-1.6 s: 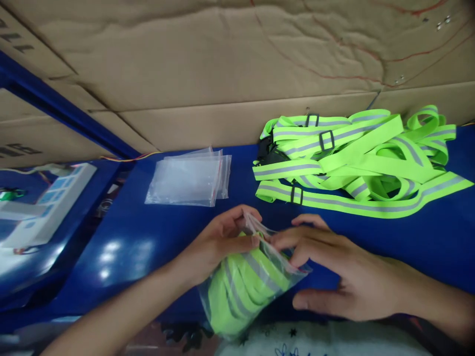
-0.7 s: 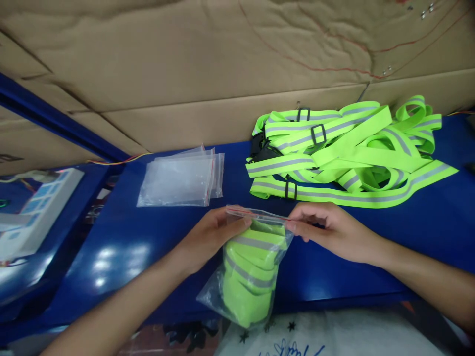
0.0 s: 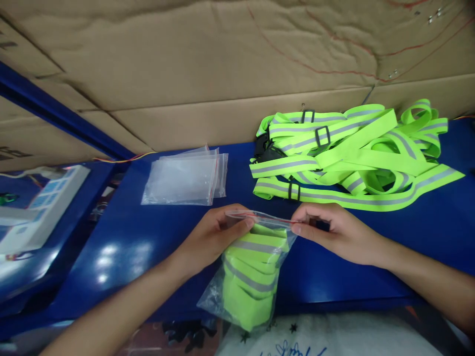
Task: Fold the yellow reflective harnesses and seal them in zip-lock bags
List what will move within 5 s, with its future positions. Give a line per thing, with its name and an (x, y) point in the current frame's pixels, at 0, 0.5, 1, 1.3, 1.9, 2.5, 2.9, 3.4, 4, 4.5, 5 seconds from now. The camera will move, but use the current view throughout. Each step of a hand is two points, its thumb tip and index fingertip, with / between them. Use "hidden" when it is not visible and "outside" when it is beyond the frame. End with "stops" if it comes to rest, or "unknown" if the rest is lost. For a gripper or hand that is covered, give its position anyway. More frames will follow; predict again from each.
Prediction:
zip-lock bag with folded yellow harness: (250, 272) (251, 274) (251, 275) (252, 276) (254, 277) (262, 278) (267, 277) (272, 279) (276, 280) (281, 274) (292, 258)
left hand: (260, 220)/(257, 226) (257, 220)/(261, 224) (261, 223)/(269, 222) (264, 225)/(272, 224) (266, 227)/(275, 227) (280, 255)/(271, 219) (282, 255)/(283, 233) (282, 268)/(290, 233) (284, 270)/(281, 214) (286, 281)/(294, 222) (273, 296)/(274, 206)
right hand: (290, 228)/(295, 236) (294, 234)/(307, 240) (289, 236)/(297, 239) (285, 240)/(294, 239) (283, 238)/(290, 240) (281, 232)/(289, 238) (282, 231)/(289, 236) (282, 232)/(289, 238) (284, 232)/(293, 236) (287, 221)/(287, 226) (301, 203)/(300, 206)

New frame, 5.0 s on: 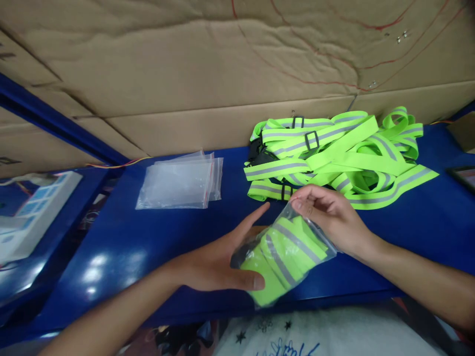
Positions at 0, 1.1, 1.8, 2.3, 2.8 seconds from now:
zip-lock bag with folded yellow harness: (286, 257) (277, 218) (207, 147) (186, 161) (186, 161)
stack of empty clear zip-lock bags: (180, 182) (179, 185) (214, 237) (177, 217) (212, 202)
left hand: (266, 291)/(267, 207) (210, 181)/(202, 164) (254, 227)/(248, 200) (220, 195)/(211, 183) (242, 231)/(259, 203)
right hand: (291, 202)/(291, 206) (294, 209)/(292, 201) (213, 135)/(208, 132) (267, 177)/(246, 163) (319, 223)/(308, 211)

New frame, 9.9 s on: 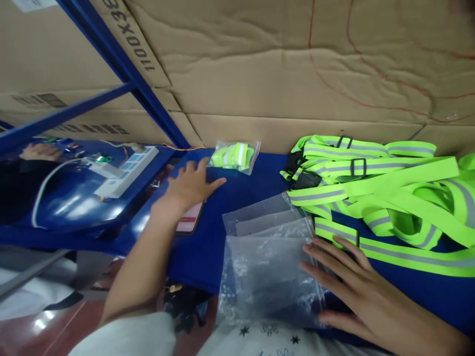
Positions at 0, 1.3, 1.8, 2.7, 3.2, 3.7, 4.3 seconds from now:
stack of empty clear zip-lock bags: (271, 267) (325, 179) (400, 197) (377, 195) (359, 217) outside outside
right hand: (318, 314)/(299, 266) (339, 198)/(335, 182) (407, 198)/(404, 176) (404, 197)/(397, 187) (373, 225)/(370, 206) unknown

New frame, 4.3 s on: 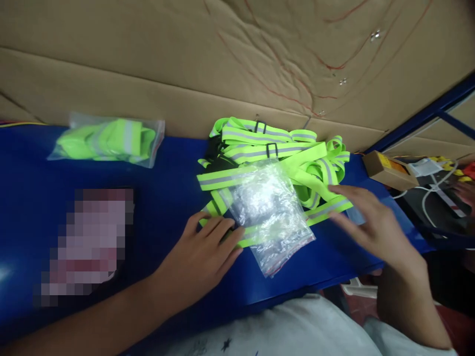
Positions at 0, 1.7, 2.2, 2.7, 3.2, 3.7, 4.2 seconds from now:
yellow reflective harness with black buckle: (289, 191) (277, 193) (277, 195) (272, 200) (282, 216) (274, 220) (284, 231)
left hand: (238, 244)/(244, 233) (235, 245)/(247, 233) (248, 260)/(232, 214) (197, 226)/(232, 221) (232, 251)/(248, 241) (234, 257)/(253, 253) (235, 265)/(254, 246)

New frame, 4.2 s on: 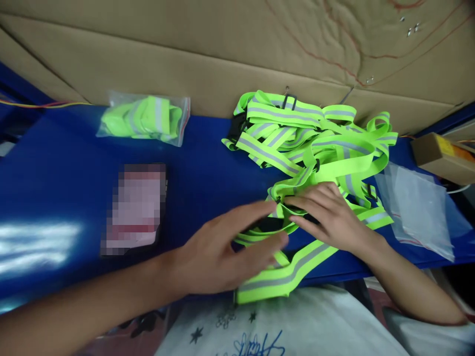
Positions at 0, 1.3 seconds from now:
left hand: (261, 245)/(283, 229) (265, 239)/(270, 225)
right hand: (291, 218)/(287, 202) (290, 237)/(276, 216)

